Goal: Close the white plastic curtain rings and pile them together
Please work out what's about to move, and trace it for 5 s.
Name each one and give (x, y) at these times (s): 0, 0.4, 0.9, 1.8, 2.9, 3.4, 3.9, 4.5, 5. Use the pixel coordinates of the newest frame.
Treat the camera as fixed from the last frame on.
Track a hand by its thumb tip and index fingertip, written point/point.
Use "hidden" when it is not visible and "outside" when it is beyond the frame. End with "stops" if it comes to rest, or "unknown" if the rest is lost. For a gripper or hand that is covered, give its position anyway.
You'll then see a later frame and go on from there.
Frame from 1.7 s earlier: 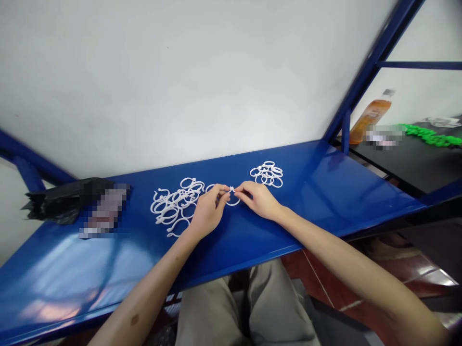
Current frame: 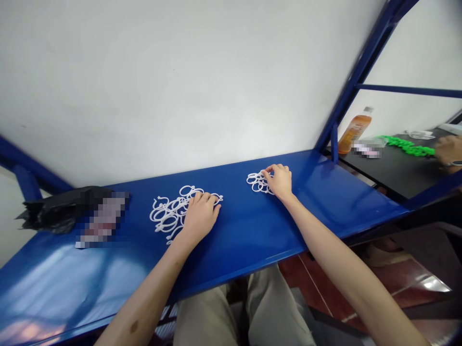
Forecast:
white plastic curtain ring: (215, 200) (219, 198) (229, 207) (231, 206) (236, 203) (237, 204) (238, 208) (237, 205) (266, 180)
left hand: (218, 204)/(217, 201) (220, 203)/(221, 205) (230, 207)/(230, 208) (231, 208)/(231, 209) (227, 205)/(229, 203) (224, 204)/(227, 205) (223, 206)/(227, 209) (225, 206)/(228, 207) (203, 201)/(204, 195)
right hand: (263, 170)/(266, 172) (249, 184)/(249, 185) (235, 209)/(236, 209) (236, 205)/(237, 204) (232, 214)/(229, 195) (235, 214)/(231, 199) (236, 218)/(233, 207) (236, 215)/(233, 203) (262, 179)/(262, 168)

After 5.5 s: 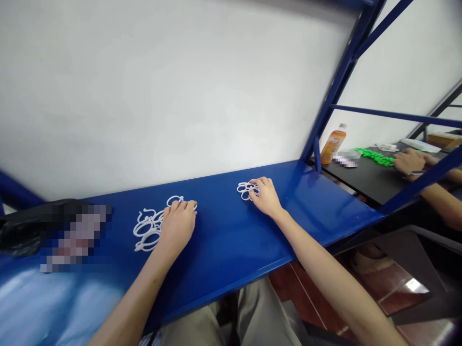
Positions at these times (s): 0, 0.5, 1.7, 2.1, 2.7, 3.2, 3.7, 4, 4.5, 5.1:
white plastic curtain ring: hidden (216, 223) (221, 208) (215, 219) (218, 214) (217, 216) stops
left hand: (195, 210)/(197, 206) (219, 223)/(223, 219) (205, 213)/(211, 207) (208, 206)/(204, 208) (216, 221)/(217, 202) (221, 221)/(217, 211) (222, 222)/(219, 214) stops
right hand: (252, 190)/(249, 183) (224, 219)/(223, 218) (231, 208)/(231, 210) (225, 216)/(224, 217) (227, 211)/(227, 211) (227, 215)/(221, 210) (227, 215)/(221, 212) stops

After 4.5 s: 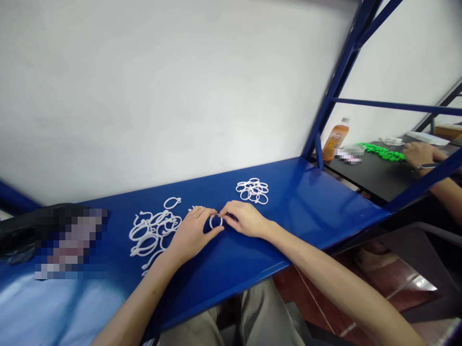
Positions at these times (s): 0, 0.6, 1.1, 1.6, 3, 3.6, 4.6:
white plastic curtain ring: (216, 222) (216, 221) (247, 186) (256, 187) hidden hidden hidden
white plastic curtain ring: hidden hidden (198, 213) (200, 215) (217, 217) (220, 228) (260, 183)
white plastic curtain ring: (171, 203) (171, 203) (171, 203) (171, 203) (171, 203) (171, 203) (186, 205)
left hand: (221, 225)/(217, 217) (220, 224)/(217, 216) (206, 216)/(203, 202) (205, 216)/(199, 203) (213, 213)/(214, 211) (216, 223)/(214, 227) (192, 211)/(194, 208)
right hand: (225, 217)/(220, 218) (225, 216)/(220, 215) (250, 185)/(248, 184) (254, 185)/(252, 186) (223, 215)/(223, 217) (222, 223)/(219, 226) (262, 181)/(260, 182)

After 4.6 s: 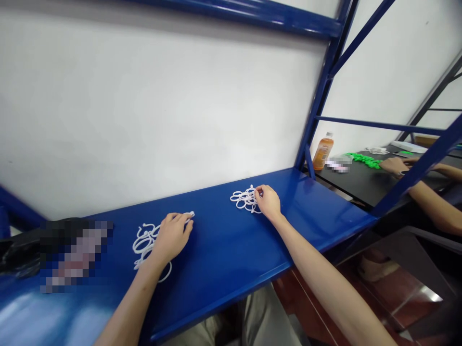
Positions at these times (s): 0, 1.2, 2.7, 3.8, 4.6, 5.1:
white plastic curtain ring: (187, 216) (205, 223) (207, 228) (214, 226) (219, 239) (237, 211)
left hand: (193, 221)/(194, 218) (206, 227)/(205, 231) (211, 229)/(212, 220) (213, 221)/(214, 217) (214, 236)/(213, 239) (202, 221)/(202, 215)
right hand: (257, 191)/(256, 192) (249, 199)/(246, 199) (251, 201)/(252, 203) (220, 225)/(218, 220) (220, 233)/(219, 238) (238, 205)/(233, 206)

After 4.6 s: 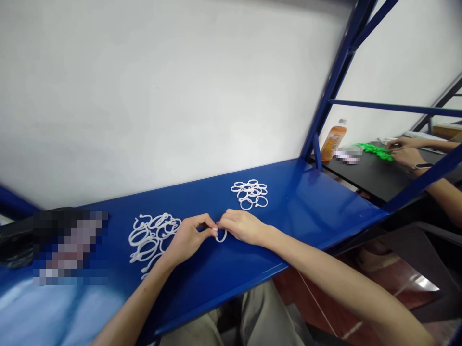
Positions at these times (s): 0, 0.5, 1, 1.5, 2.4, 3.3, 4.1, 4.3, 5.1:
white plastic curtain ring: (220, 234) (240, 203) hidden hidden hidden hidden hidden hidden hidden
white plastic curtain ring: hidden hidden hidden (194, 214) (215, 223) (212, 218) (222, 224) (235, 203) hidden
white plastic curtain ring: hidden hidden hidden hidden (184, 212) (184, 212) (184, 212) (189, 212) (205, 211)
left hand: (215, 229)/(214, 232) (201, 213)/(202, 207) (192, 218)/(195, 214) (199, 211)/(198, 208) (218, 226)/(217, 226) (210, 213)/(207, 209) (215, 220)/(214, 219) (203, 213)/(200, 207) (203, 212)/(206, 208)
right hand: (221, 226)/(220, 231) (240, 197)/(235, 198) (255, 194)/(251, 196) (243, 195)/(241, 196) (222, 227)/(220, 227) (219, 223)/(215, 216) (223, 218)/(218, 221) (237, 198)/(233, 197) (232, 204)/(228, 200)

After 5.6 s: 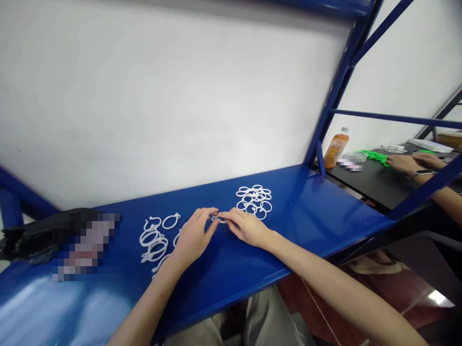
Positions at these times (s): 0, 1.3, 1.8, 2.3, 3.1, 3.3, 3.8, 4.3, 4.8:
white plastic curtain ring: (217, 218) (251, 200) hidden hidden hidden hidden hidden hidden hidden
white plastic curtain ring: hidden hidden hidden (201, 225) (209, 225) (209, 225) (217, 228) (221, 220) (224, 228)
left hand: (217, 220)/(218, 214) (213, 218)/(210, 215) (197, 221)/(198, 218) (199, 225)/(208, 218) (200, 227)/(215, 218) (194, 225)/(207, 219) (199, 224)/(207, 222) (217, 223)/(218, 223) (215, 224)/(215, 234)
right hand: (229, 223)/(218, 216) (249, 200)/(248, 201) (270, 196)/(267, 195) (272, 193)/(267, 191) (255, 197)/(249, 196) (242, 209)/(234, 207) (225, 230)/(220, 229) (227, 221)/(223, 220) (226, 226)/(224, 228)

